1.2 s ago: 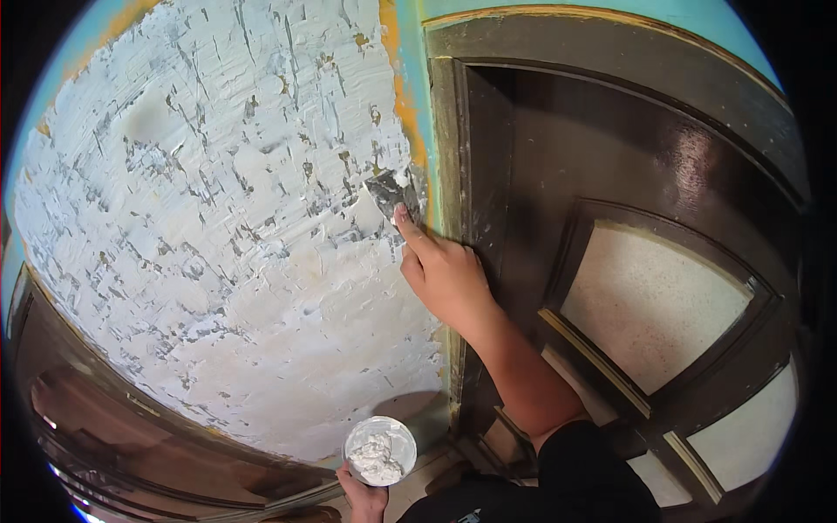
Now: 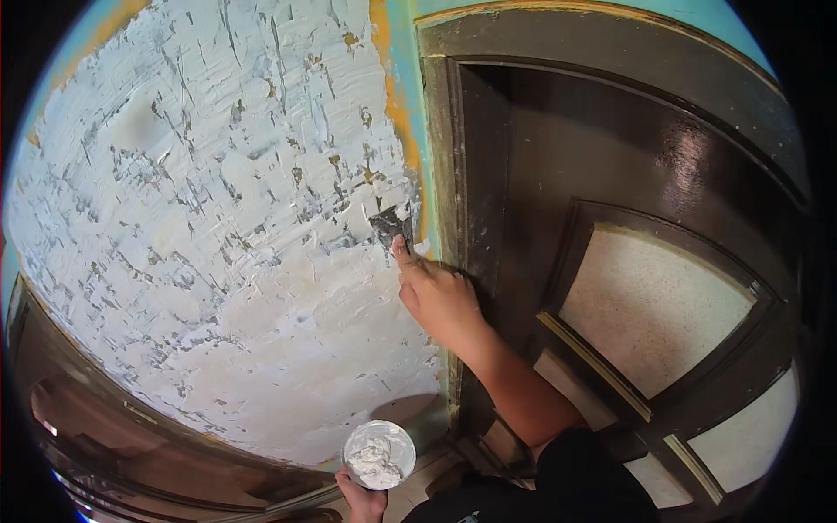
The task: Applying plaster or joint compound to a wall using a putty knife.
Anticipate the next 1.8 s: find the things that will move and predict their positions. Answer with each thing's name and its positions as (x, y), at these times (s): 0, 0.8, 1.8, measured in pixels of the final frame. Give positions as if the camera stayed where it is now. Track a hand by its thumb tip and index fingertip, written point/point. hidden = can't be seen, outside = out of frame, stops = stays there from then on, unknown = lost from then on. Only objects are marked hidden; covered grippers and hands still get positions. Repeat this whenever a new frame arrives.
putty knife with yellow handle: (396, 238) (441, 336) (402, 412)
round tub of white plaster: (379, 455) (372, 444) (369, 432)
left hand: (344, 463)/(361, 443) (336, 456)/(352, 431) (331, 451)/(337, 427)
right hand: (410, 284)/(400, 242) (450, 355)/(440, 324) (434, 416)/(412, 408)

